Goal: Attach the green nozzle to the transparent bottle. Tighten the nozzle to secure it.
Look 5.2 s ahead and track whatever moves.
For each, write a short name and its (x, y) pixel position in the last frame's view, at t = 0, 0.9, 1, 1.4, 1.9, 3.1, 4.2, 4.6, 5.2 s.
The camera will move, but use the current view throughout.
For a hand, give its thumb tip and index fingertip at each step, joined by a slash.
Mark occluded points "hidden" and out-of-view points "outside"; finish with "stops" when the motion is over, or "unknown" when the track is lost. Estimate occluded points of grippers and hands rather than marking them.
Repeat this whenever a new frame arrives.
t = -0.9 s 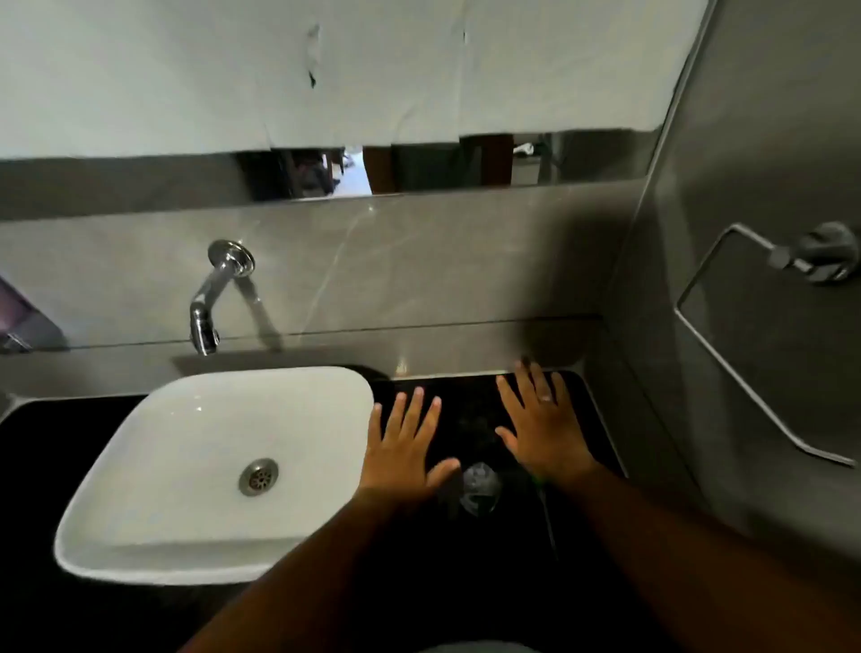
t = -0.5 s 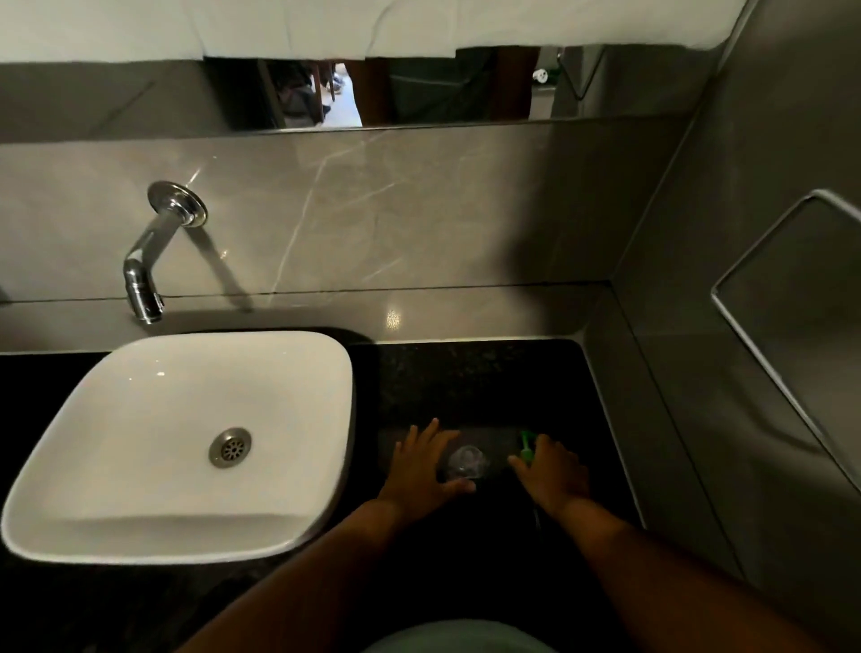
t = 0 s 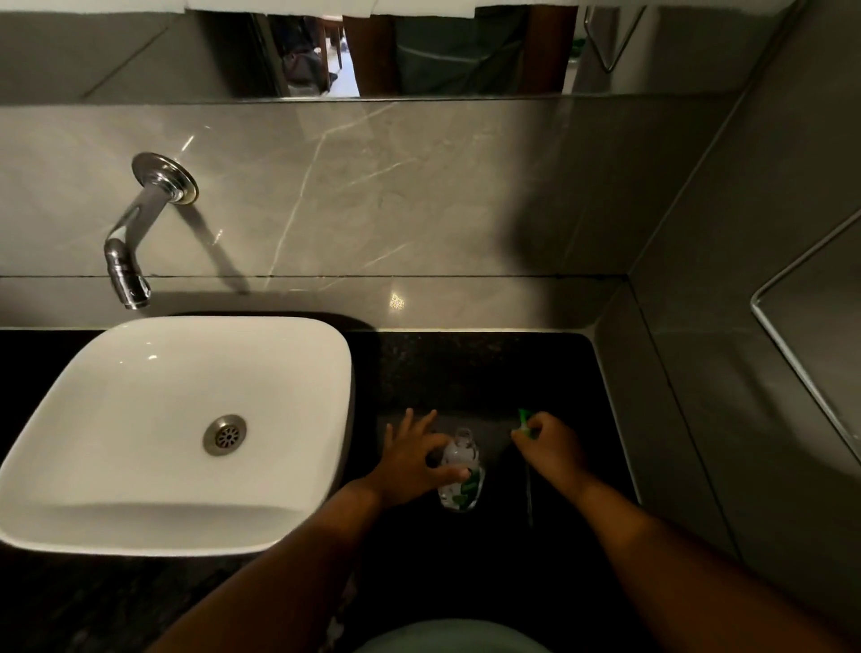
green pump nozzle: (525, 423) (463, 432) (463, 433) (475, 432) (460, 424) (476, 435) (476, 442) (474, 435) (466, 438)
transparent plastic bottle: (460, 475) (458, 482) (459, 482) (461, 484) (458, 480) (464, 484) (470, 491) (471, 488) (456, 470)
right hand: (512, 432)/(525, 437) (448, 449)/(464, 434) (448, 451)/(468, 428) (450, 446)/(491, 398) (448, 437)/(491, 385) (449, 442)/(483, 395) (455, 453)/(448, 423) (454, 442)/(460, 408) (444, 440)/(456, 416)

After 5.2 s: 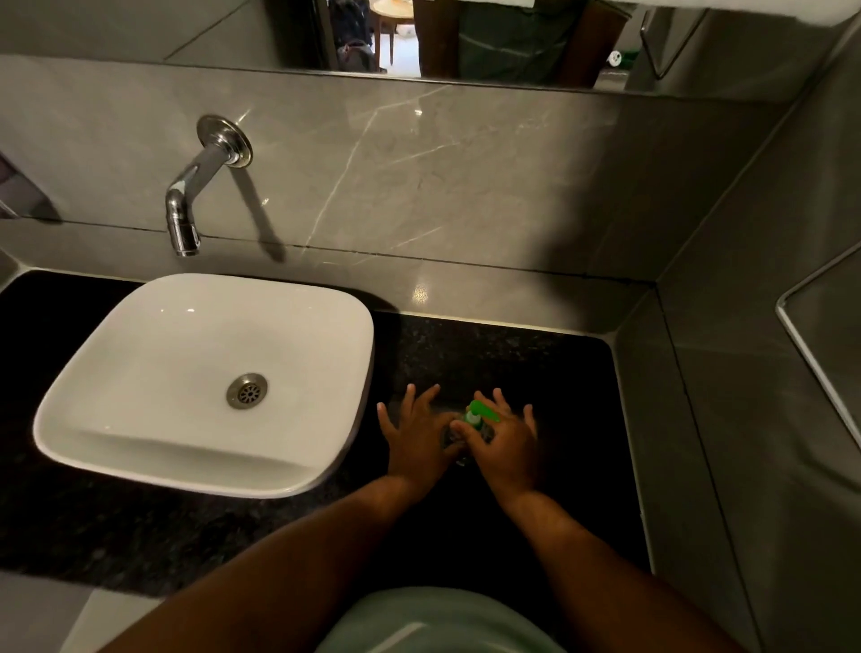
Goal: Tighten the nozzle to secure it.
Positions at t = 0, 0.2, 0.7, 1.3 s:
right hand: (455, 419)/(468, 399) (453, 421)/(470, 399) (493, 419)/(489, 416) (474, 428)/(471, 446)

